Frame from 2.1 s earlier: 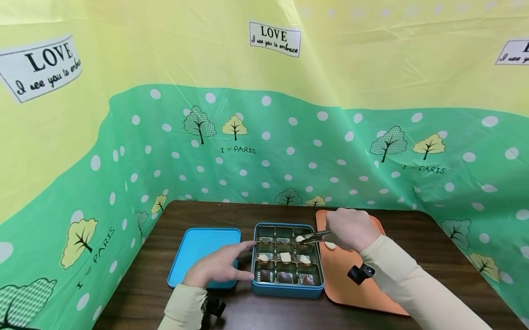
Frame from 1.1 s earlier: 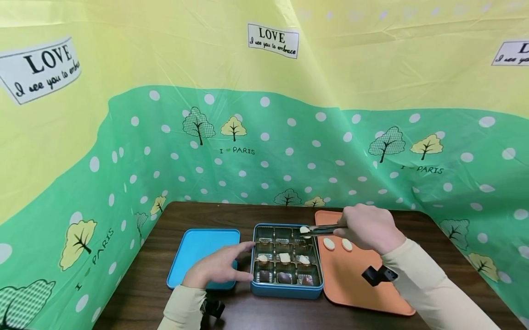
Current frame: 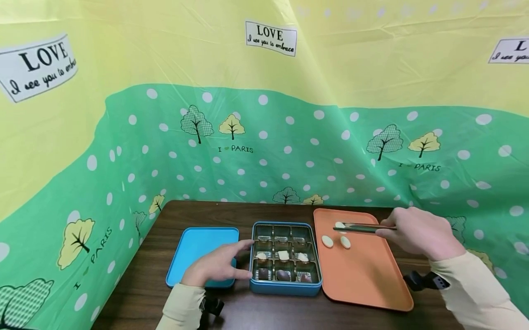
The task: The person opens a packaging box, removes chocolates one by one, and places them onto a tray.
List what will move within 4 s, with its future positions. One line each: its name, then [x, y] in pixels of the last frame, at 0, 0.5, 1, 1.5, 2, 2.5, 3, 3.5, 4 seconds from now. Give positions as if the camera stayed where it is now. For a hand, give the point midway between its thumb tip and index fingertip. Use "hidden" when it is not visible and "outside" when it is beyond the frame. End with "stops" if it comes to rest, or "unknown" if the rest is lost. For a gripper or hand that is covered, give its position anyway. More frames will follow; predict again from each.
metal tongs: [365, 228] [385, 239] [389, 243] [386, 234] [364, 231] [334, 240] [303, 243] [287, 245] [281, 244]
oval white chocolate: [340, 225] [361, 236] [365, 242] [366, 245] [366, 245] hidden hidden hidden hidden
right hand: [387, 238] [407, 247] [410, 251] [410, 246] [384, 238] [356, 247] [327, 248] [314, 253] [308, 248]

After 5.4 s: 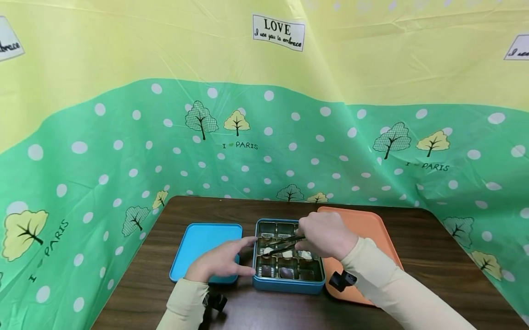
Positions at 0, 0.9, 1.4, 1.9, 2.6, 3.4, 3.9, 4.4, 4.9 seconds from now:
metal tongs: [284, 245] [284, 245] [284, 244] [287, 240] [308, 227] [349, 229] [362, 244] [360, 253] [360, 253]
round white chocolate: [267, 251] [266, 251] [267, 250] [269, 245] [284, 228] [321, 228] [334, 242] [333, 255] [333, 258]
right hand: [308, 250] [308, 249] [309, 250] [313, 245] [339, 236] [370, 238] [387, 252] [384, 263] [384, 260]

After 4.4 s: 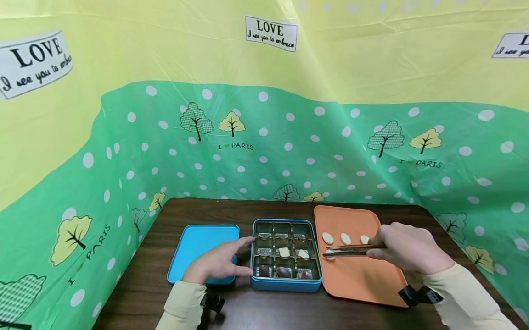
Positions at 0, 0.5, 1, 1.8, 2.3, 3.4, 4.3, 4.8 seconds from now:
metal tongs: [355, 250] [356, 250] [353, 237] [312, 241] [305, 244] [299, 247] stops
right hand: [379, 259] [379, 257] [378, 248] [343, 249] [333, 254] [325, 249] stops

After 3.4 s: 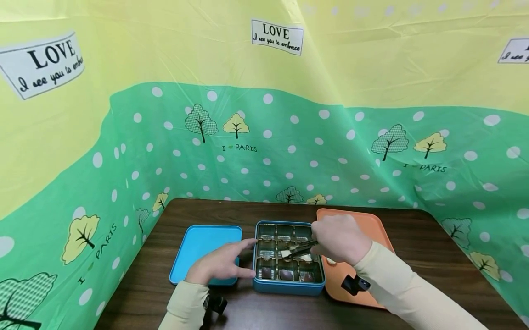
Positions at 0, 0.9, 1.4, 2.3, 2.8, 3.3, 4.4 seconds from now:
metal tongs: [302, 249] [303, 249] [301, 249] [307, 242] [325, 237] [344, 238] [376, 256]
square white chocolate: [285, 254] [286, 253] [285, 253] [287, 245] [298, 236] [318, 238] [352, 257]
right hand: [328, 252] [329, 254] [328, 255] [334, 253] [353, 249] [371, 251] [399, 262]

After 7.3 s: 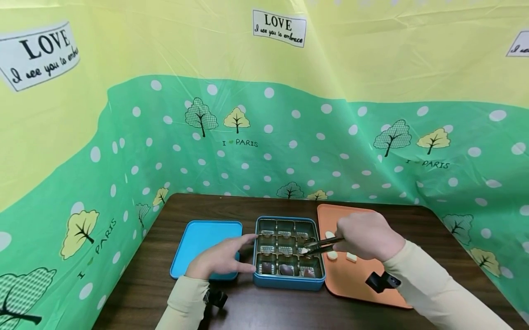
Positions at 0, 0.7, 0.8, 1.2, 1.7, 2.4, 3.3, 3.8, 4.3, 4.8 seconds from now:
metal tongs: [323, 246] [321, 247] [321, 247] [323, 246] [324, 245] [328, 241] [360, 241] [387, 251] [397, 260] [396, 259]
diamond-shaped white chocolate: [305, 251] [306, 250] [306, 250] [306, 251] [306, 249] [307, 244] [333, 240] [359, 250] [374, 259] [373, 259]
right hand: [349, 255] [347, 255] [348, 255] [348, 256] [350, 255] [353, 252] [385, 252] [412, 259] [427, 267] [426, 265]

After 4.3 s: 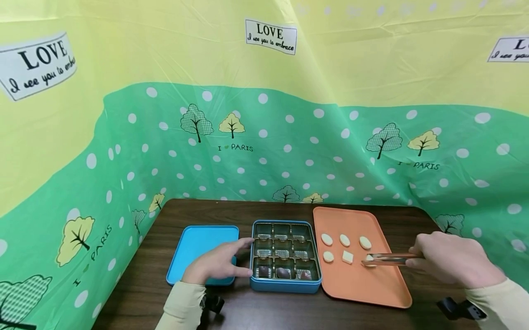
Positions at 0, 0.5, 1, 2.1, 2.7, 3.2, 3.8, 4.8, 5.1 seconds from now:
metal tongs: [391, 259] [389, 258] [389, 251] [319, 249] [292, 260] [284, 263] [277, 263] stops
right hand: [419, 266] [418, 264] [418, 262] [340, 253] [318, 264] [314, 268] [306, 268] stops

